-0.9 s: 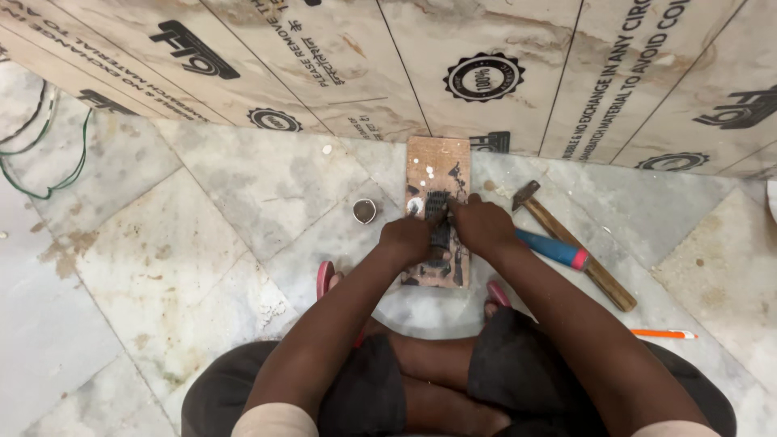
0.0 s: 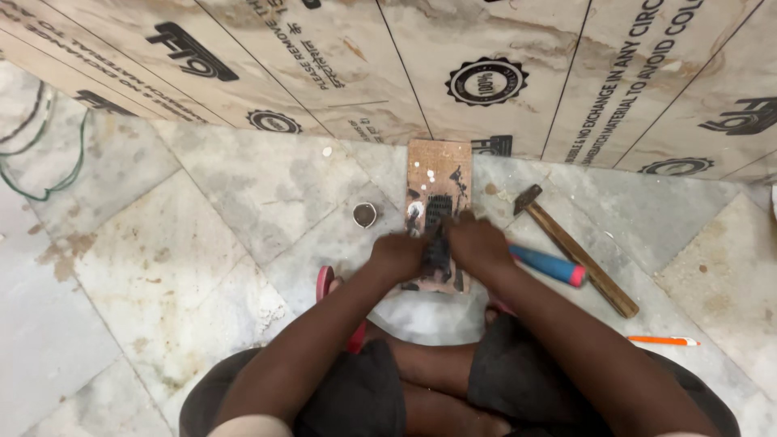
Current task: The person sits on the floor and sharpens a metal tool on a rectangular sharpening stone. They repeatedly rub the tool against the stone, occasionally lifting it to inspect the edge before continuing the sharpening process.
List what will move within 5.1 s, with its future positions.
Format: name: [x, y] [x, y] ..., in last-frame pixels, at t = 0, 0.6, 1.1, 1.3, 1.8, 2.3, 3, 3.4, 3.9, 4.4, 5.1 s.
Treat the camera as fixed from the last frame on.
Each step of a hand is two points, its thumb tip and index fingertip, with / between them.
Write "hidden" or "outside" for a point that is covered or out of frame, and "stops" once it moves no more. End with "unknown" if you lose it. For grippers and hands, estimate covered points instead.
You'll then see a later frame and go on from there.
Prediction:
chisel with blue and pink handle: [524, 256] [520, 243] [522, 245] [527, 272] [529, 257] [528, 270] [532, 297] [532, 280] [535, 278] [532, 269] [532, 294]
left hand: [435, 279]/[434, 233] [433, 272]/[432, 223] [430, 275]/[433, 223] [433, 294]/[434, 241] [434, 285]/[441, 232] [443, 283]/[437, 236] [437, 316]/[435, 262] [437, 293]/[443, 244] [445, 295]/[437, 248] [445, 291]/[438, 237] [440, 307]/[435, 259]
right hand: [456, 240]/[447, 224] [451, 227]/[445, 213] [456, 231]/[446, 215] [453, 246]/[448, 238] [463, 244]/[452, 227] [457, 241]/[453, 227] [461, 270]/[450, 251] [458, 250]/[456, 238] [463, 251]/[452, 233] [462, 251]/[449, 231] [461, 268]/[448, 245]

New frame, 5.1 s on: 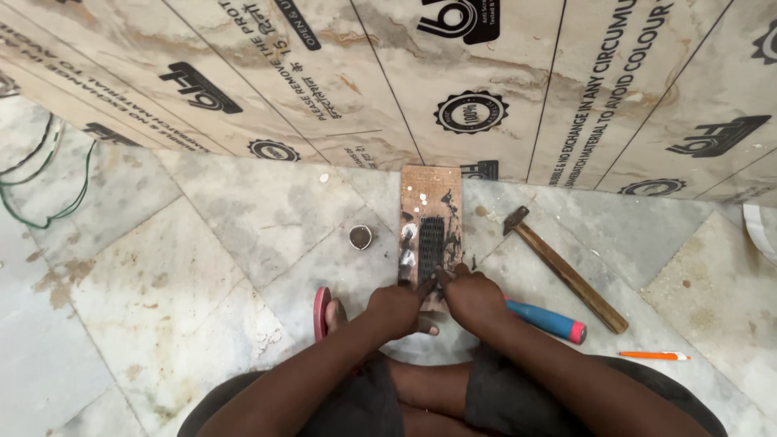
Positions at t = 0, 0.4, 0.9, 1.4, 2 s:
chisel with blue and pink handle: [522, 311] [515, 286] [513, 284] [515, 281] [520, 299]
left hand: [434, 325]/[429, 278] [437, 298]/[428, 261] [436, 305]/[429, 261] [435, 299]/[432, 255] [432, 314]/[432, 267]
right hand: [453, 286]/[440, 264] [446, 261]/[442, 250] [448, 263]/[441, 252] [451, 262]/[443, 247] [453, 273]/[447, 261]

